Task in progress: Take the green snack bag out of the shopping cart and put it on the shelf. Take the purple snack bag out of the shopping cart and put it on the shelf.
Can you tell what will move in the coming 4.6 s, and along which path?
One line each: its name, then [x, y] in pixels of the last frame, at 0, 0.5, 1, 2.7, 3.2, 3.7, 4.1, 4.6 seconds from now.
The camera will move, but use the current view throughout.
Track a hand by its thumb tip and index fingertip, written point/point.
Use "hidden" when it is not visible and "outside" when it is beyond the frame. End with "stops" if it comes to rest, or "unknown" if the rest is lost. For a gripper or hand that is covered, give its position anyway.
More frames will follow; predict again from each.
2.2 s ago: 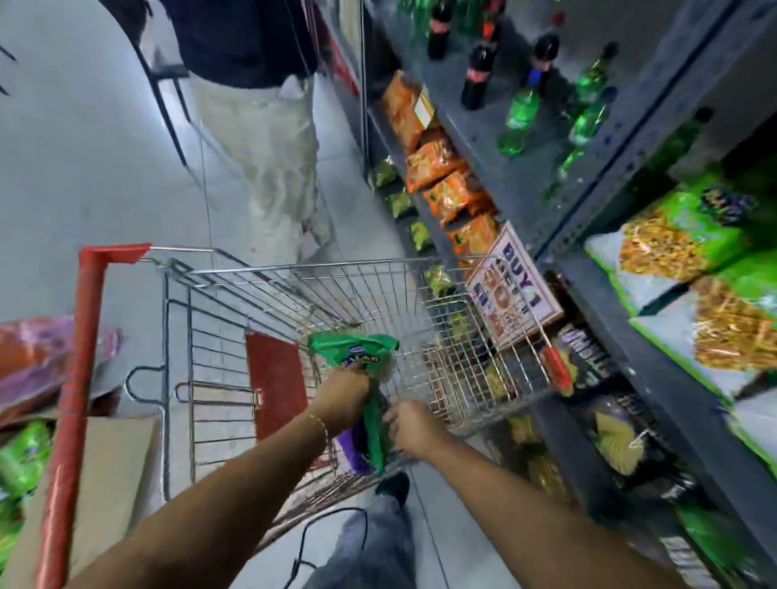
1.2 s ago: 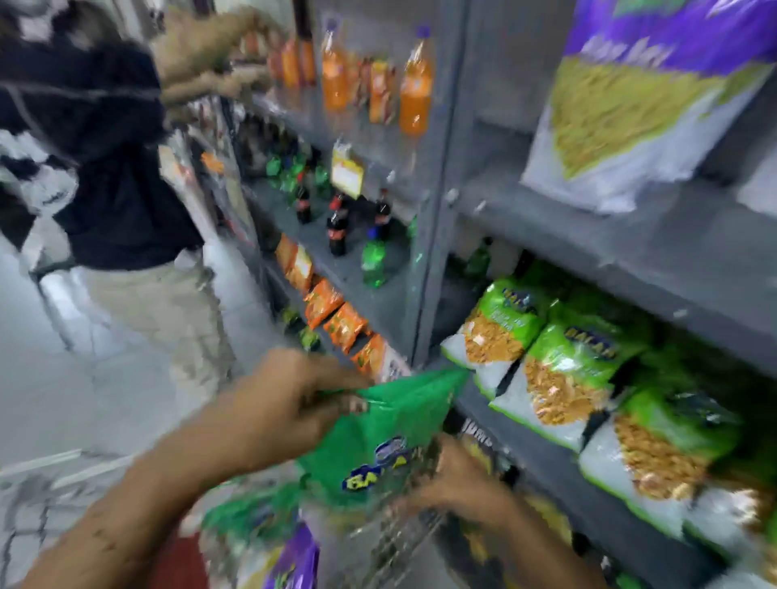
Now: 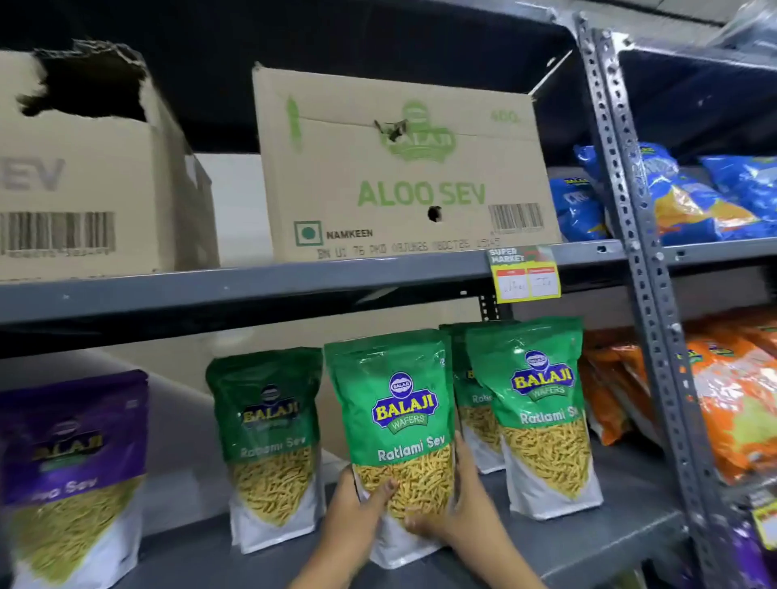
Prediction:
green Balaji Ratlami Sev bag: [401, 443] [422, 436] stops
purple Balaji Aloo Sev bag: hidden hidden hidden outside [22, 542] hidden hidden hidden
left hand: [398, 481]/[379, 469] outside/[246, 541] unknown
right hand: [403, 527]/[443, 434] [409, 510]/[441, 433] unknown

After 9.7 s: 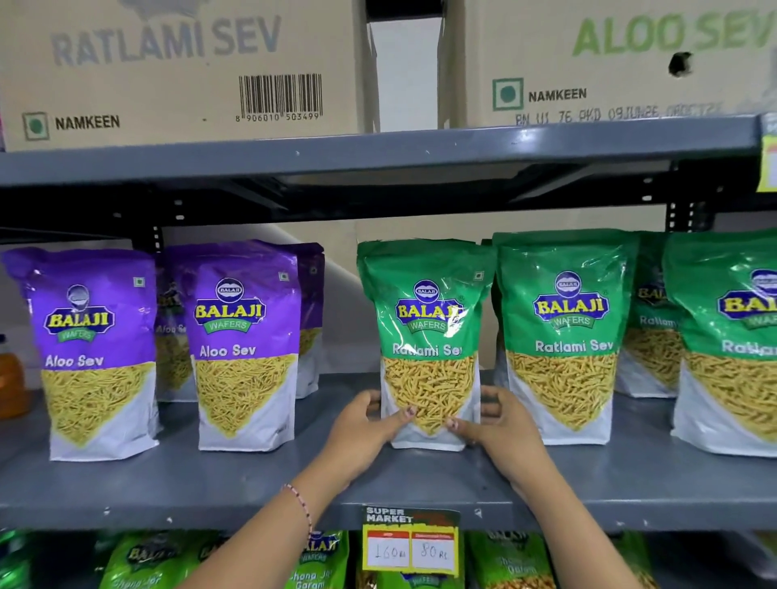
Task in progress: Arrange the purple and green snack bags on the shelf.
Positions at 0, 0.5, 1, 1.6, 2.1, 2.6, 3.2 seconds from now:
left hand: [413, 410]/[396, 400] [503, 429]/[507, 405] [577, 405]/[528, 390] [534, 429]/[510, 367] [419, 412]/[403, 401] [431, 415]/[381, 397] [444, 416]/[400, 407]
right hand: [441, 424]/[471, 396] [582, 397]/[606, 387] [592, 413]/[619, 377] [611, 399]/[634, 376] [449, 430]/[475, 398] [524, 388]/[571, 366] [538, 414]/[646, 366]

